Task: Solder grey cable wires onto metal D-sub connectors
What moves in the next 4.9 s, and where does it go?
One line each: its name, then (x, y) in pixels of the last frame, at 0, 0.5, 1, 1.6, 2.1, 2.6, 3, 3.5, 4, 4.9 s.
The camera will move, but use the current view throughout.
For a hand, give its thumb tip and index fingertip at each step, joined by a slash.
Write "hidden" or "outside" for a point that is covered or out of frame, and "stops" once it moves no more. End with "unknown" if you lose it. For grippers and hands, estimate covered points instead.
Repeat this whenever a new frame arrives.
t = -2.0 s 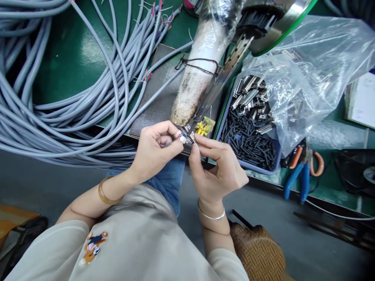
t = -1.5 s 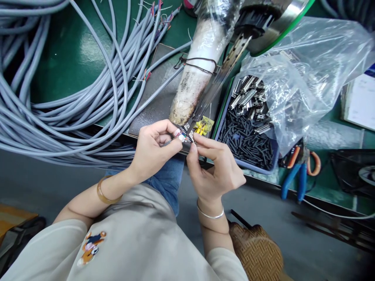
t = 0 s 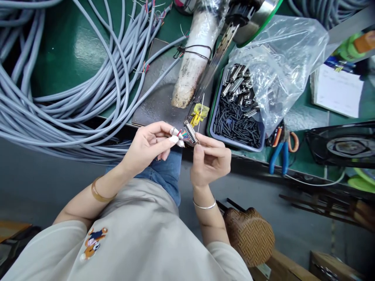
grey cable with metal D-sub connector: (189, 133) (188, 136) (191, 135) (184, 137) (187, 136) (188, 134) (186, 136) (186, 137) (187, 147) (186, 147)
thin silver solder wire: (201, 114) (199, 117) (229, 123) (208, 119) (209, 118) (211, 117) (209, 119) (204, 118) (205, 113) (204, 113)
left hand: (182, 141)/(174, 138) (183, 142)/(176, 140) (186, 148)/(183, 148) (186, 150)/(190, 151) (186, 149)/(188, 150) (181, 150)/(186, 151) (183, 149)/(183, 149) (179, 141)/(171, 139) (180, 144)/(171, 142) (186, 149)/(175, 147)
right hand: (195, 146)/(197, 151) (195, 143)/(199, 146) (228, 163)/(230, 153) (191, 144)/(192, 147) (193, 145)/(194, 144) (195, 147)/(197, 146) (193, 146)/(193, 145) (200, 150)/(203, 150) (192, 141)/(195, 149) (191, 140)/(193, 146)

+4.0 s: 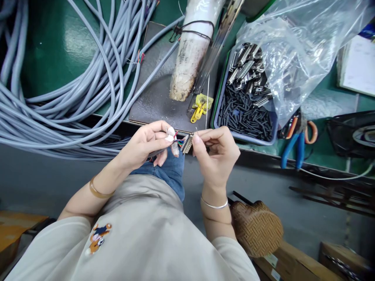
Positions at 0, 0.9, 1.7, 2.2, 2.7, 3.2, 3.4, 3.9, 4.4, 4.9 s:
grey cable with metal D-sub connector: (187, 144) (187, 144) (188, 118) (189, 114) (189, 115) (190, 113) (188, 115) (187, 116) (189, 114) (190, 114)
thin silver solder wire: (207, 105) (206, 105) (210, 99) (209, 96) stops
left hand: (179, 141)/(170, 138) (186, 146)/(175, 144) (189, 120)/(181, 123) (193, 111)/(185, 118) (197, 112)/(185, 118) (198, 109)/(181, 117) (196, 111)/(179, 118) (193, 121)/(179, 125) (193, 117)/(183, 120) (197, 112)/(184, 119)
right hand: (193, 136)/(197, 145) (192, 136)/(195, 142) (191, 131)/(191, 136) (192, 124)/(193, 129) (192, 127)/(194, 130) (191, 126)/(193, 129) (191, 127)/(192, 131) (191, 128)/(192, 132) (191, 126)/(192, 128) (192, 126)/(194, 129)

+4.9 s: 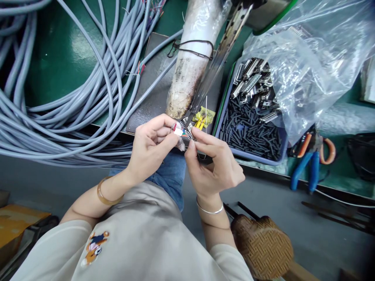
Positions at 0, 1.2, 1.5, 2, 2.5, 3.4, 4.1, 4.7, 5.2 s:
grey cable with metal D-sub connector: (186, 131) (186, 129) (186, 130) (185, 132) (189, 147) (184, 152) (185, 153) (185, 153) (185, 161)
thin silver solder wire: (206, 113) (206, 111) (206, 111) (208, 111) (207, 118) (197, 135) (216, 131) (214, 129) (207, 128)
left hand: (192, 131)/(179, 136) (183, 133)/(178, 138) (181, 132)/(177, 139) (179, 135)/(176, 140) (184, 152)/(184, 155) (173, 165)/(170, 162) (174, 165)/(175, 167) (173, 165)/(176, 165) (177, 177)/(181, 184)
right hand: (189, 142)/(190, 147) (190, 141)/(190, 144) (191, 142)/(192, 147) (192, 142)/(192, 147) (194, 147)/(196, 150) (192, 162)/(197, 167) (209, 167)/(213, 168) (200, 164)/(203, 170) (187, 162)/(193, 171)

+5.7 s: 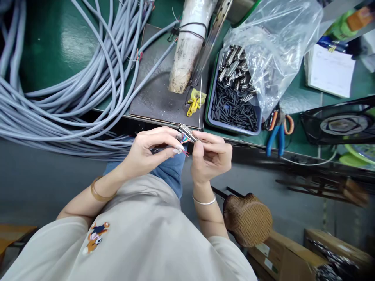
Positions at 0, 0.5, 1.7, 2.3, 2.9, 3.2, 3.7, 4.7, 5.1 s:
grey cable with metal D-sub connector: (187, 133) (186, 128) (185, 131) (182, 133) (185, 123) (183, 118) (184, 108) (185, 105) (186, 103)
thin silver solder wire: (200, 109) (217, 109) (203, 104) (205, 106) (201, 106) (200, 100) (202, 92) (201, 89) (202, 87)
left hand: (179, 151)/(182, 152) (184, 137)/(175, 136) (179, 127)/(167, 126) (189, 137)/(176, 137) (185, 131)/(177, 132) (179, 125)/(175, 128) (175, 118)/(178, 119) (176, 114)/(178, 117) (178, 112)/(181, 114)
right hand: (194, 142)/(199, 147) (218, 139)/(221, 135) (197, 143)/(201, 144) (191, 140)/(193, 142) (199, 134)/(201, 137) (188, 130)/(189, 133) (190, 121)/(190, 127) (189, 115)/(190, 120) (187, 112)/(188, 116)

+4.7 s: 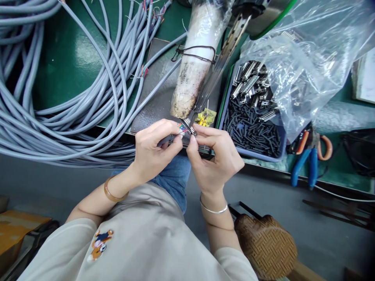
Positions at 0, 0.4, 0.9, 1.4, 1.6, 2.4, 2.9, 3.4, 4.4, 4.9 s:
grey cable with metal D-sub connector: (187, 127) (189, 125) (188, 128) (186, 151) (191, 165) (189, 153) (191, 158) (184, 157) (185, 127) (190, 124)
thin silver solder wire: (207, 112) (208, 110) (207, 112) (239, 103) (251, 100) (237, 112) (206, 122) (206, 130) (204, 118) (204, 115)
left hand: (178, 136)/(180, 140) (179, 134)/(183, 138) (180, 136)/(182, 138) (180, 159)/(180, 157) (182, 174)/(184, 173) (186, 156)/(178, 152) (187, 163)/(182, 160) (182, 165)/(183, 152) (180, 137)/(178, 140) (180, 132)/(181, 136)

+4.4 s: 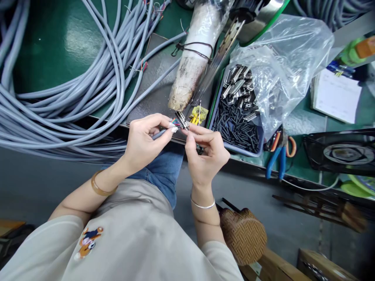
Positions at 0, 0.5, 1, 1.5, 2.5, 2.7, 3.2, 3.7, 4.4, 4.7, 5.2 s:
right hand: (188, 135)/(189, 141) (189, 130)/(189, 133) (186, 130)/(187, 140) (184, 130)/(186, 138) (187, 136)/(188, 137) (186, 133)/(187, 137) (187, 130)/(187, 129) (186, 131)/(184, 135) (184, 130)/(184, 131) (186, 132)/(184, 135) (186, 128)/(187, 132)

